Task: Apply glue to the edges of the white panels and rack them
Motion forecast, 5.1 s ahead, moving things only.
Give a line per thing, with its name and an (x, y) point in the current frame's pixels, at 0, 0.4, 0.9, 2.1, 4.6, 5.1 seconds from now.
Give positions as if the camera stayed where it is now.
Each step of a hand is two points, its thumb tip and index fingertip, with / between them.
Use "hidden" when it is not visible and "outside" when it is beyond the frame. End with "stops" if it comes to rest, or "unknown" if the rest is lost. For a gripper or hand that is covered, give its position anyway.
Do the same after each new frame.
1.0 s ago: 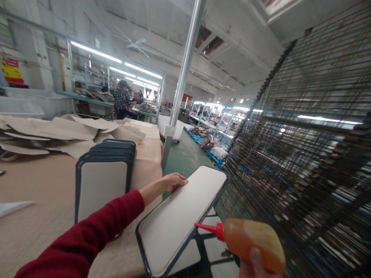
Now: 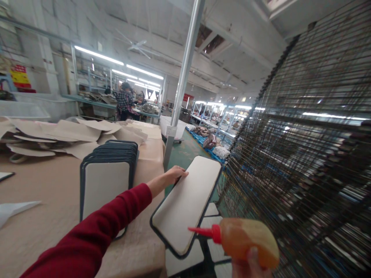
amber glue bottle with red nozzle: (246, 240) (259, 211) (232, 239) (241, 227) hidden hidden
white panel with dark edging: (187, 203) (191, 218) (191, 213) (191, 229) outside outside
left hand: (194, 175)/(188, 175) (199, 190)/(200, 188) (195, 188)/(199, 184) (195, 199)/(200, 193) (192, 276)/(193, 274) outside/(205, 277)
right hand: (243, 242)/(244, 238) (258, 208)/(272, 209) (237, 233)/(253, 226) (243, 228)/(255, 222) unknown

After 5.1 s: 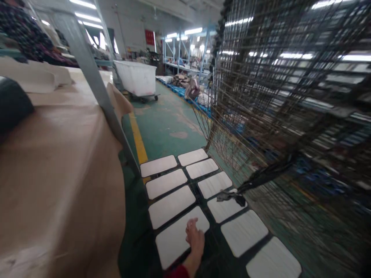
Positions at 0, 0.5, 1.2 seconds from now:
left hand: (197, 235)/(196, 220) (29, 187)/(20, 166) unknown

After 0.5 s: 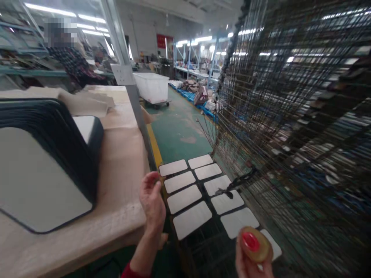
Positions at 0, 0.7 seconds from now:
left hand: (161, 181)/(156, 175) (134, 181)/(126, 174)

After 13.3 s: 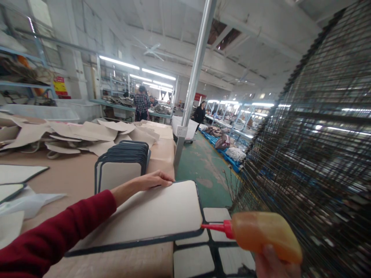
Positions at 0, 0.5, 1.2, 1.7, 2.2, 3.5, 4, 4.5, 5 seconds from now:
amber glue bottle with red nozzle: (263, 233) (260, 229) (241, 208) (230, 203) (224, 202) (254, 239) (266, 261) (257, 258) hidden
white panel with dark edging: (146, 216) (147, 223) (155, 221) (152, 216) (148, 214) (167, 221) (172, 230) (170, 216) (169, 206)
left hand: (175, 185)/(175, 190) (172, 184)/(174, 184) (168, 185)/(165, 188) (166, 182)/(162, 184) (164, 177)/(160, 180) (180, 173)/(177, 173) (179, 179)/(178, 179) (174, 173)/(175, 173) (170, 168)/(172, 168)
right hand: (253, 241)/(261, 238) (255, 230)/(265, 228) (241, 208)/(247, 207) (231, 202)/(235, 200) (226, 201)/(233, 197) (259, 245)/(266, 230) (270, 269)/(270, 249) (263, 269)/(263, 249) unknown

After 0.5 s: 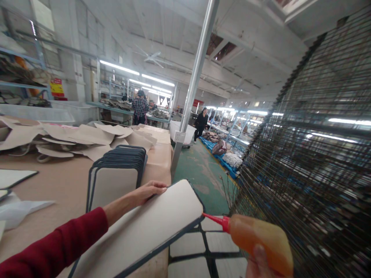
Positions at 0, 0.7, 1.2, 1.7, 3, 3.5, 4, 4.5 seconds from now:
amber glue bottle with red nozzle: (259, 239) (239, 216) (227, 212) (222, 211) (252, 250) (266, 274) (256, 271) hidden
white panel with dark edging: (142, 233) (151, 231) (148, 226) (143, 223) (163, 231) (168, 241) (166, 226) (166, 214)
left hand: (170, 191)/(171, 192) (165, 193)/(162, 196) (163, 189)/(159, 191) (161, 184)/(157, 187) (178, 180)/(175, 180) (176, 186)/(176, 186) (171, 180)/(172, 179) (168, 174)/(169, 174)
right hand: (253, 240)/(263, 238) (239, 217)/(245, 216) (229, 211)/(232, 208) (224, 210)/(231, 205) (258, 257)/(264, 241) outside/(269, 261) outside/(262, 261) unknown

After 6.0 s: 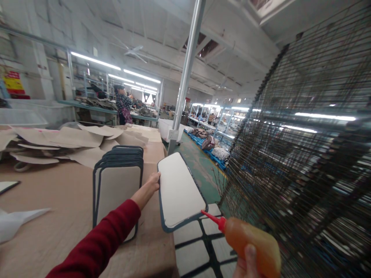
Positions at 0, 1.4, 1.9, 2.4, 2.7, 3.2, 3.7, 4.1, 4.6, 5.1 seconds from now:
amber glue bottle with red nozzle: hidden (234, 243) (217, 227) (202, 212) (209, 206) (201, 219) (258, 234) (284, 218) (280, 220) (279, 226)
white panel with dark edging: (180, 190) (182, 186) (188, 189) (196, 191) (199, 190) (185, 200) (174, 204) (172, 211) stops

